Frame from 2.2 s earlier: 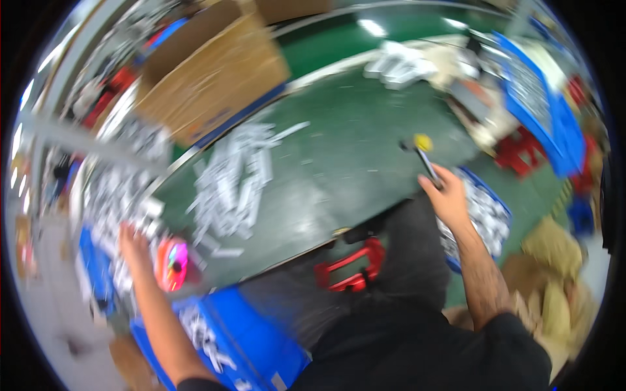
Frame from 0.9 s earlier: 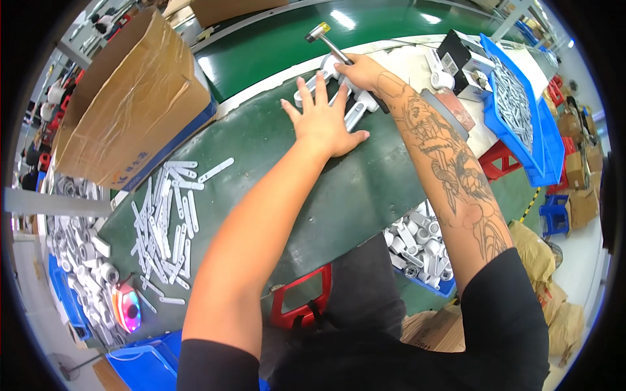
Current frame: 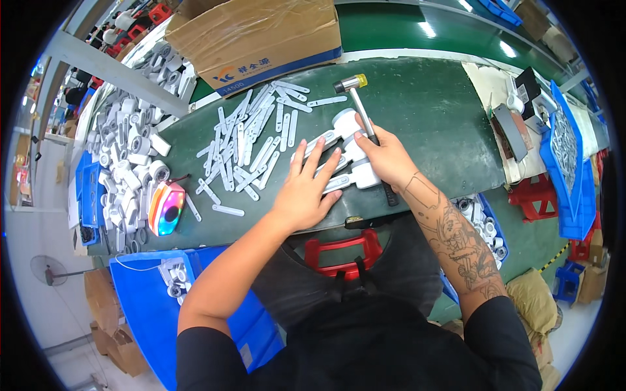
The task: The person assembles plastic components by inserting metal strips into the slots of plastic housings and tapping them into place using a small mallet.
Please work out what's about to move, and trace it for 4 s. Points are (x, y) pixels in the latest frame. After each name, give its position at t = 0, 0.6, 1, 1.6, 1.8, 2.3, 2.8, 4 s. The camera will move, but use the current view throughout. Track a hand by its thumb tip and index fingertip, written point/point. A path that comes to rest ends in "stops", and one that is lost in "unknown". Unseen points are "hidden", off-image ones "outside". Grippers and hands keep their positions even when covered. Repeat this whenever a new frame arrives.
small mallet with yellow tip: (364, 117) (393, 149) (374, 146) (382, 150) (406, 147) (409, 153) (418, 129) (377, 150)
white plastic housing with teal battery: (328, 138) (326, 138) (326, 138) (326, 138) (326, 138) (334, 135) (360, 194) (347, 185)
white plastic housing with purple battery: (350, 179) (341, 181) (340, 183) (340, 181) (340, 181) (345, 176) (322, 158) (306, 149)
flat grey strip: hidden hidden (269, 133) (283, 172) (275, 166) (270, 168) (266, 170) (266, 170)
left hand: (334, 192)/(338, 152) (284, 118)/(274, 115) (283, 127)/(283, 124) (283, 177)/(284, 169) (282, 181)/(277, 168) (328, 194)/(317, 160) (301, 160)/(337, 185) (295, 183)/(296, 171)
right hand: (357, 134)/(356, 122) (391, 169)/(387, 164) (363, 173)/(375, 161) (365, 183)/(382, 160) (381, 175)/(391, 161) (386, 180)/(393, 170) (399, 162)/(404, 148) (367, 186)/(376, 164)

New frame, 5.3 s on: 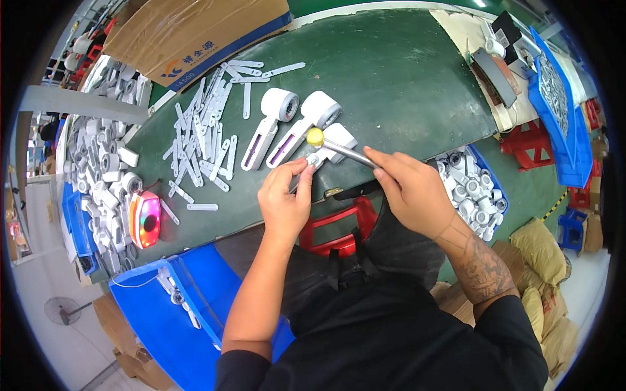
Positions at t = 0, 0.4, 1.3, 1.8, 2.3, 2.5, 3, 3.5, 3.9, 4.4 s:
small mallet with yellow tip: (347, 153) (343, 149) (330, 170) (314, 194) (310, 191) (308, 191) (381, 163) (389, 125) (290, 83) (314, 96)
white plastic housing with teal battery: (326, 152) (325, 153) (322, 160) (324, 158) (324, 155) (322, 154) (138, 195) hidden hidden hidden
white plastic housing with purple battery: (302, 128) (302, 128) (302, 128) (302, 128) (302, 128) (302, 128) (302, 128) (302, 128) (299, 136) (317, 153)
flat grey strip: hidden hidden hidden hidden hidden hidden hidden hidden (236, 97) (245, 112)
left hand: (308, 168)/(302, 166) (311, 167)/(305, 165) (306, 189)/(292, 182) (308, 189)/(283, 175) (307, 186)/(280, 176) (303, 186)/(279, 176) (129, 223)/(135, 225) (151, 154)/(149, 149) (243, 110)/(252, 98) (250, 127)/(246, 114)
right hand: (380, 170)/(370, 149) (375, 182)/(359, 155) (369, 195)/(348, 167) (356, 210)/(331, 183) (357, 212)/(328, 187) (352, 207)/(326, 184) (408, 191)/(401, 170) (382, 158)/(387, 148) (304, 121)/(312, 96) (325, 142)/(338, 120)

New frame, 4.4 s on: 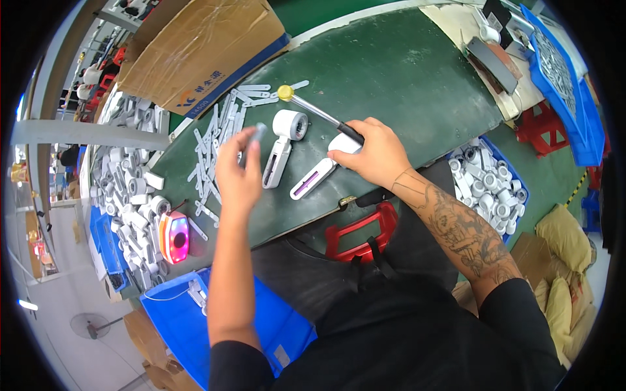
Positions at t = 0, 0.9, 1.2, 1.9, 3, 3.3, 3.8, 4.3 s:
small mallet with yellow tip: (318, 112) (358, 155) (356, 170) (346, 185) (392, 140) (404, 155) (342, 97) (358, 73)
white plastic housing with purple battery: (327, 166) (331, 162) (334, 161) (331, 165) (124, 231) hidden hidden hidden
white plastic housing with purple battery: (283, 147) (283, 147) (283, 147) (283, 147) (283, 147) (283, 147) (297, 151) (326, 153)
flat grey strip: (256, 135) (315, 177) (316, 178) (316, 182) hidden hidden hidden hidden
left hand: (263, 148)/(258, 137) (320, 173)/(317, 168) (322, 173)/(318, 169) (317, 193)/(306, 185) (124, 240)/(129, 240) (146, 189)/(145, 189) (286, 154)/(279, 150) (323, 174)/(314, 149)
right hand: (333, 155)/(345, 132) (390, 184)/(383, 162) (387, 192)/(382, 174) (383, 206)/(377, 186) (417, 170)/(410, 155) (415, 187)/(414, 171) (356, 126)/(359, 125) (363, 103)/(363, 107)

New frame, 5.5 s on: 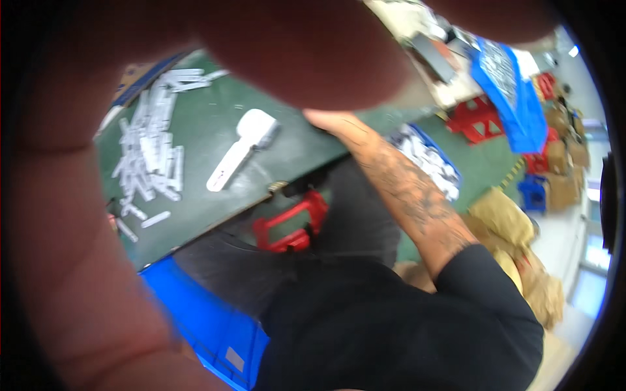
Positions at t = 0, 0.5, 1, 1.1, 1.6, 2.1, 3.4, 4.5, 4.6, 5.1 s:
small mallet with yellow tip: hidden (283, 73) (294, 65) (279, 73) (312, 68) (306, 69) (238, 105) (254, 101) (258, 106) (283, 147)
white plastic housing with purple battery: (242, 149) (242, 149) (242, 149) (242, 149) (242, 149) (242, 149) (253, 157) (251, 155) (245, 158) (250, 153)
left hand: (97, 254)/(100, 91) (68, 259)/(29, 268) (101, 292)/(22, 256) unknown
right hand: (304, 86)/(310, 87) (301, 63)/(307, 60) (297, 94)/(303, 98) (298, 97)/(304, 102) (316, 99)/(320, 104) (309, 100)/(317, 102) (247, 138)/(254, 125) (269, 134)/(273, 115) (286, 133)/(281, 110) (320, 171)/(303, 145)

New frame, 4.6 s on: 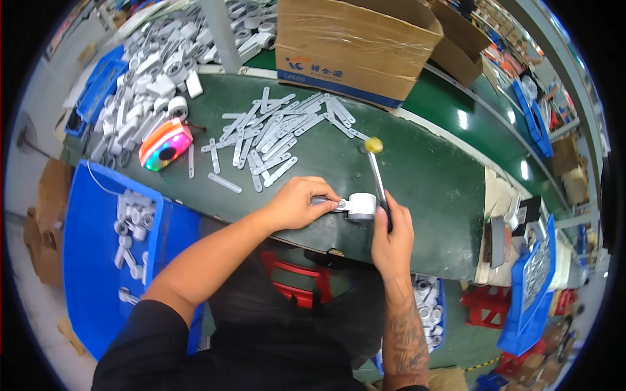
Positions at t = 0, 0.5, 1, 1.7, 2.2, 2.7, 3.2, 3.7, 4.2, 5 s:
small mallet with yellow tip: (378, 178) (372, 220) (379, 219) (354, 223) (340, 223) (407, 200) (412, 200) (417, 205) (415, 203) (413, 200)
white plastic housing with purple battery: (347, 205) (351, 204) (341, 206) (345, 207) (355, 203) (317, 188) (140, 126) (166, 56) (177, 76) hidden
flat grey strip: (331, 203) (336, 202) (325, 201) (329, 205) (345, 202) hidden hidden hidden hidden hidden
left hand: (336, 207)/(338, 201) (341, 206)/(339, 202) (323, 209)/(320, 190) (324, 218)/(318, 203) (329, 214)/(325, 189) (292, 202)/(294, 184) (131, 131)/(134, 131) (155, 80)/(134, 65) (157, 91)/(160, 95) unknown
right hand: (380, 212)/(388, 194) (382, 256)/(386, 230) (383, 259)/(392, 231) (369, 260)/(369, 232) (354, 256)/(354, 227) (404, 223)/(408, 220) (417, 221)/(424, 216) (419, 225)/(426, 220) unknown

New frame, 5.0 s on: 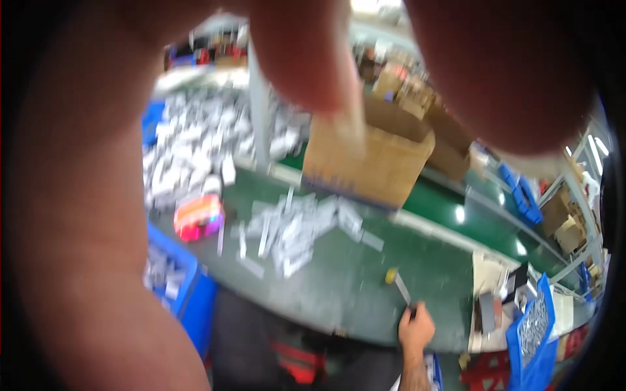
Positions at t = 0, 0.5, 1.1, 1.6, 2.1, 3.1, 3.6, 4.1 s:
small mallet with yellow tip: (403, 291) (407, 300) (409, 300) (403, 294) (403, 298) (445, 297) (460, 295) (453, 293)
bunch of white plastic housings: hidden hidden hidden (153, 341) (156, 335) (212, 250) (383, 265) (370, 250)
left hand: (148, 299)/(115, 54) (60, 261)/(32, 231) (94, 234)/(61, 141) (168, 351)/(150, 334) (169, 343)/(144, 326) (189, 291)/(202, 250) (386, 277)/(380, 257) (374, 262)/(362, 246)
right hand: (411, 310)/(415, 310) (401, 304)/(408, 300) (419, 315)/(423, 315) (419, 308)/(430, 304) (418, 309)/(431, 305) (439, 314)/(442, 316) (439, 314)/(446, 308) (441, 315)/(447, 308)

